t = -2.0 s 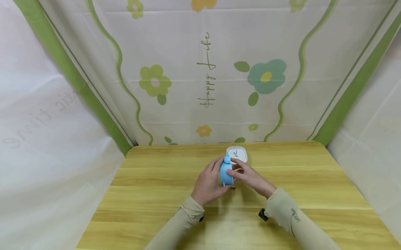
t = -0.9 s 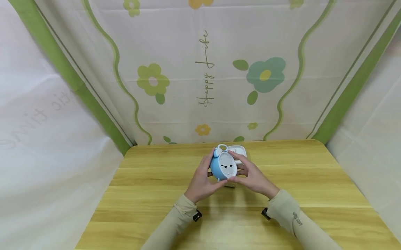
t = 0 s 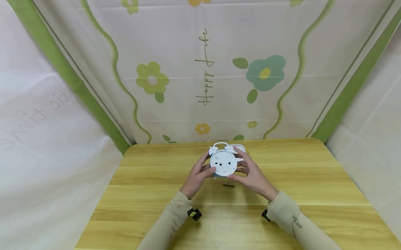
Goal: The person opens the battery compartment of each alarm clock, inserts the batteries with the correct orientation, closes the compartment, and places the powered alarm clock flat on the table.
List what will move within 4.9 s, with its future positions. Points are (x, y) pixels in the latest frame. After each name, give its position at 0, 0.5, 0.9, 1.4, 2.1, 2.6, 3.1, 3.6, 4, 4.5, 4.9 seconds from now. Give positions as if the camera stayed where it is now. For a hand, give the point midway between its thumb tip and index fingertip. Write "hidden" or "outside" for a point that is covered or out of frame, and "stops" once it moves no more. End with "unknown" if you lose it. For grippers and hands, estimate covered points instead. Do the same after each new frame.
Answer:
left hand: (214, 158) (217, 162) (221, 164) (223, 166) stops
right hand: (231, 162) (232, 162) (233, 163) (232, 164) (224, 178) stops

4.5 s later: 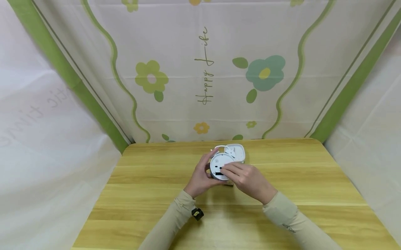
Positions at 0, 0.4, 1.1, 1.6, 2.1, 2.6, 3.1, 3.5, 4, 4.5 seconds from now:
white battery cover: (221, 171) (225, 169) (229, 165) (245, 160) (251, 161) (251, 170) (251, 186) stops
right hand: (224, 174) (225, 176) (234, 171) (247, 165) (252, 165) (252, 174) (250, 188) (250, 189) (252, 189) (240, 182)

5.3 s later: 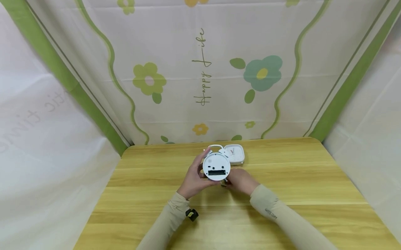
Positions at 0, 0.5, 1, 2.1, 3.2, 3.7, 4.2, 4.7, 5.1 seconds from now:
gold and black battery: (225, 185) (232, 175) (240, 163) (236, 166) (238, 169) (236, 166) (235, 166) stops
right hand: (227, 186) (229, 179) (239, 164) (236, 170) (235, 174) (235, 172) (234, 171) stops

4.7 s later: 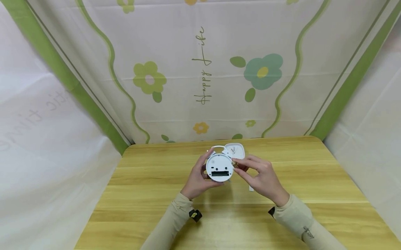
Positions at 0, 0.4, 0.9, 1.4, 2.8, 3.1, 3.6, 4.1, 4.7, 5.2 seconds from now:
gold and black battery: (234, 163) (232, 165) (225, 169) (228, 166) (222, 171) (222, 173) (221, 174) (222, 174) stops
right hand: (234, 169) (231, 171) (225, 172) (227, 168) (227, 174) (228, 178) (226, 177) (228, 178) (231, 163) (228, 167)

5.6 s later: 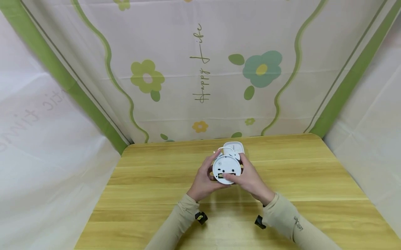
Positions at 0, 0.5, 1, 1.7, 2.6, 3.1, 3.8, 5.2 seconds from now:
white battery cover: hidden hidden (251, 183) (251, 184) (247, 191) (244, 184) (247, 168) (249, 164)
right hand: (227, 165) (227, 166) (247, 153) (251, 188) (252, 194) (249, 187) (249, 169) (253, 168)

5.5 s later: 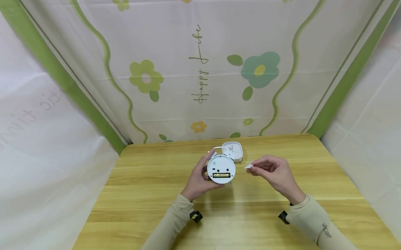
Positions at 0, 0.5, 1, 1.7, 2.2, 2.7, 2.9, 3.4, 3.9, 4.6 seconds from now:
white battery cover: (249, 167) (254, 161) (243, 172) (227, 180) (225, 178) stops
right hand: (253, 169) (258, 166) (245, 177) (228, 185) stops

